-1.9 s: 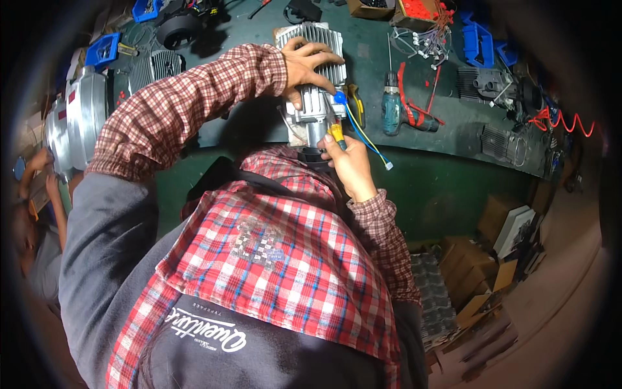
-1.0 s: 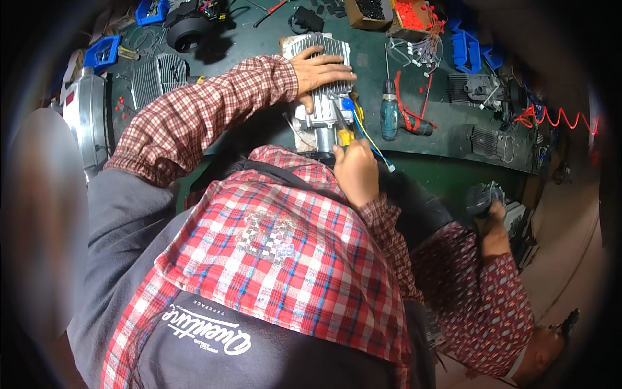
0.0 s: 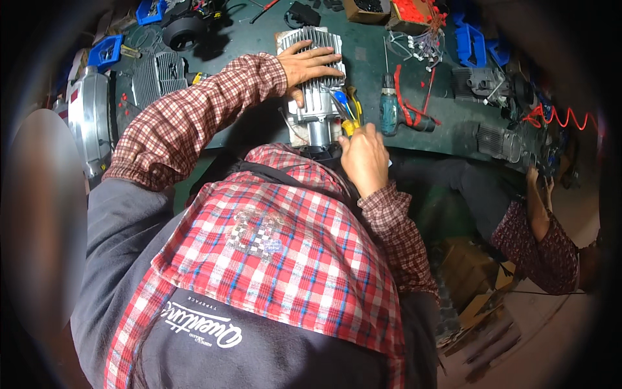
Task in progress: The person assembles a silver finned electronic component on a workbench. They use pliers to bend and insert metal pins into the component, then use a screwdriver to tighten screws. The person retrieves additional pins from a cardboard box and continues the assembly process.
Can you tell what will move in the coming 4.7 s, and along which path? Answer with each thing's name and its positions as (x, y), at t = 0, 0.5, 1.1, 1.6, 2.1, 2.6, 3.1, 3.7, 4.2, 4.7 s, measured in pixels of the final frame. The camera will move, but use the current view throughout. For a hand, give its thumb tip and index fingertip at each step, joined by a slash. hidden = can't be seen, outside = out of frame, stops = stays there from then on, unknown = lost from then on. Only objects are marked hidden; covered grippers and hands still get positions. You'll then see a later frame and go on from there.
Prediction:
yellow-handled needle-nose pliers: (348, 121) (348, 108) (342, 101) (347, 87) (327, 97) (323, 123) (321, 124) (323, 112) (332, 112) (338, 110)
silver finned component with blue sensor: (314, 86) (314, 86) (312, 84) (311, 74) (297, 79) (295, 86) (300, 90) (302, 86) (300, 85) (296, 83)
left hand: (293, 115)/(340, 72) (294, 115)/(340, 66) (291, 111)/(339, 59) (288, 101)/(337, 50) (271, 102)/(320, 55) (270, 114)/(319, 63) (278, 122)/(325, 67) (281, 115)/(327, 67) (280, 115)/(324, 63) (291, 109)/(319, 65)
right hand: (344, 139)/(355, 138) (362, 120)/(368, 111) (353, 123)/(357, 119) (366, 99)/(370, 86) (337, 109)/(341, 105) (313, 139)/(320, 141) (314, 141)/(327, 141) (310, 124)/(321, 141) (337, 129)/(346, 124) (334, 128)/(342, 122)

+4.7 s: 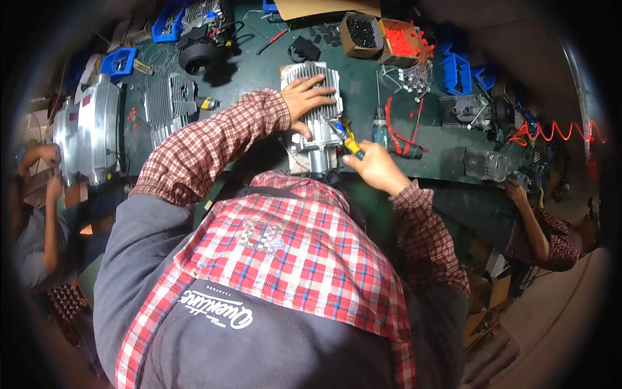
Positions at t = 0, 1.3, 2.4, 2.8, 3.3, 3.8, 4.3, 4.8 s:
yellow-handled needle-nose pliers: (349, 142) (383, 80) (329, 128) (320, 126) (298, 166) (326, 125) (330, 133) (328, 130)
thin bent metal pin: hidden (323, 45) (270, 81) (266, 92) (241, 133) (258, 82) (272, 97) (261, 83)
silver finned component with blue sensor: (314, 115) (305, 104) stops
left hand: (308, 139)/(333, 101) (320, 48)/(334, 70) (250, 78)/(265, 72) (249, 90)/(256, 87) (245, 70)/(225, 99) (245, 39)/(211, 22) (231, 13)/(259, 22) (252, 19)/(271, 18)
right hand: (345, 158)/(352, 152) (369, 102)/(383, 89) (326, 158)/(324, 147) (311, 162)/(322, 144) (291, 195)/(291, 181) (329, 152)/(340, 139) (331, 152)/(348, 145) (343, 139)/(355, 134)

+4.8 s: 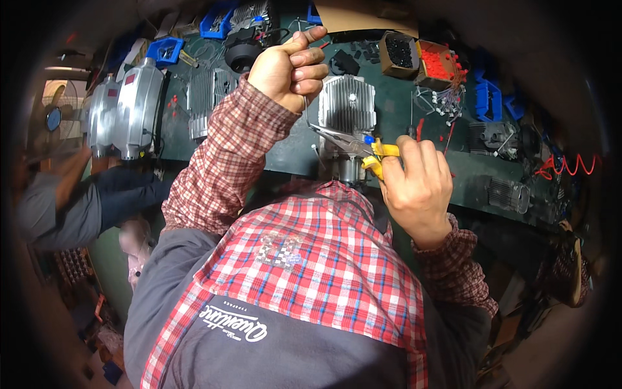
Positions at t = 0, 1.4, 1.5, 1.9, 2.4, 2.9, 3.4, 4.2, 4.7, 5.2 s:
yellow-handled needle-nose pliers: (367, 153) (361, 157) (362, 154) (359, 160) (356, 161) (366, 155) (363, 154) (364, 153) (354, 163) (353, 181)
thin bent metal pin: (305, 95) (310, 92) (308, 90) (305, 93) (306, 99) (310, 92) (310, 89) (308, 88) (305, 97) (349, 81)
left hand: (300, 29)/(320, 30) (313, 37)/(322, 41) (303, 33)/(309, 32) (307, 36)/(296, 54) (319, 37)/(313, 57) (315, 35)/(325, 52) (308, 33)/(320, 48) (308, 33)/(324, 45) (308, 37)/(326, 54) (343, 57)/(363, 85)
right hand: (381, 163)/(394, 160) (374, 170)/(383, 165) (373, 168)/(381, 161) (368, 175)/(376, 169) (374, 173)/(383, 170) (382, 167)/(391, 164) (382, 164)/(392, 163) (385, 161)/(394, 159) (369, 177)/(380, 174) (356, 202)/(362, 189)

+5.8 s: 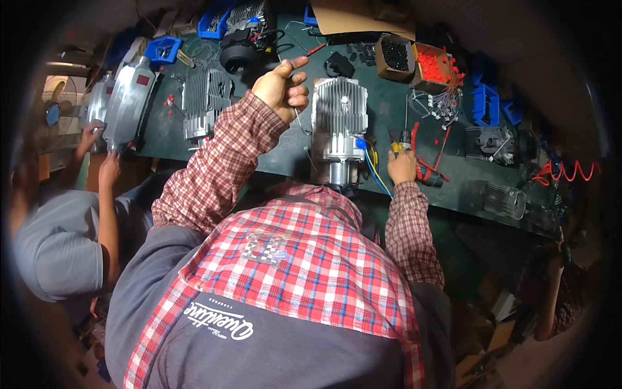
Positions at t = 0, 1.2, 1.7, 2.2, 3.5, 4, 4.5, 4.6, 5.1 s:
yellow-handled needle-nose pliers: (399, 145) hidden (374, 154) (374, 154) hidden hidden hidden hidden (388, 154)
thin bent metal pin: (294, 107) (335, 91) (329, 84) hidden hidden hidden hidden hidden hidden
silver finned component with blue sensor: (339, 127) (325, 137) (325, 140) (319, 140) (341, 138) stops
left hand: (286, 59)/(304, 61) (323, 111)/(310, 70) (330, 94)/(329, 72) (330, 117)/(335, 77) (348, 143)/(351, 91) (354, 139)/(357, 91) (355, 139)/(358, 92) (354, 138)/(357, 91) (347, 143)/(348, 90)
right hand: (389, 152)/(400, 153) (352, 102)/(356, 108) (335, 68)/(336, 59) (333, 161)/(325, 152) (353, 144)/(368, 116) (356, 150)/(377, 128) (356, 148)/(378, 129) (354, 150)/(374, 129) (380, 169)/(389, 165)

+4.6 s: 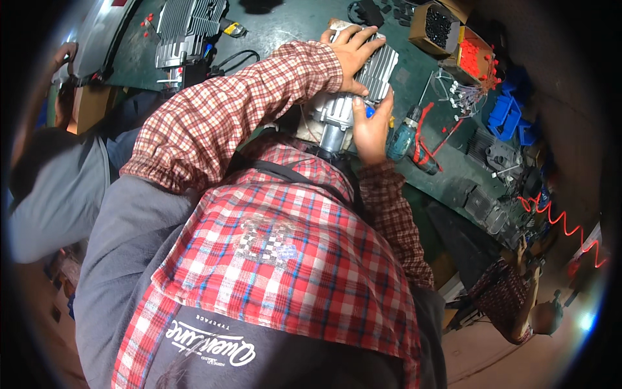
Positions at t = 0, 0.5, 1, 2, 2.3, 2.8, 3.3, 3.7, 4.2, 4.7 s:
right hand: (358, 100)/(386, 86) (371, 124)/(383, 123) (359, 94)/(386, 85) (357, 103)/(386, 94) (352, 104)/(381, 95) (349, 88)/(381, 79) (373, 108)/(388, 100) (378, 123)/(381, 121) (376, 125)/(381, 122) (365, 124)/(374, 127)

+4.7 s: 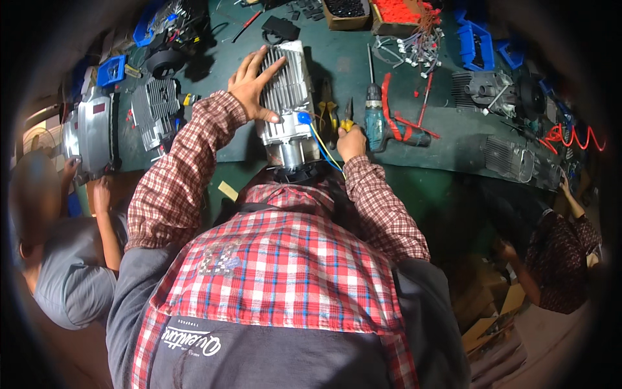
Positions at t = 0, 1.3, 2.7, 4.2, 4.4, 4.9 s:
yellow-handled needle-nose pliers: (348, 122) (305, 144) (304, 129) (304, 145) (298, 143) (313, 158)
silver finned component with blue sensor: (286, 102) (300, 99) (295, 98) (278, 107) (278, 106) (283, 107)
left hand: (275, 127)/(282, 60) (295, 115)/(306, 54) (287, 117)/(297, 54) (313, 146)/(261, 87) (311, 141)/(257, 86) (312, 142)/(267, 91)
right hand: (339, 129)/(350, 127) (309, 151)/(324, 149) (343, 142)/(346, 139) (337, 163)/(343, 161) (320, 162)/(333, 160) (339, 175)/(347, 168)

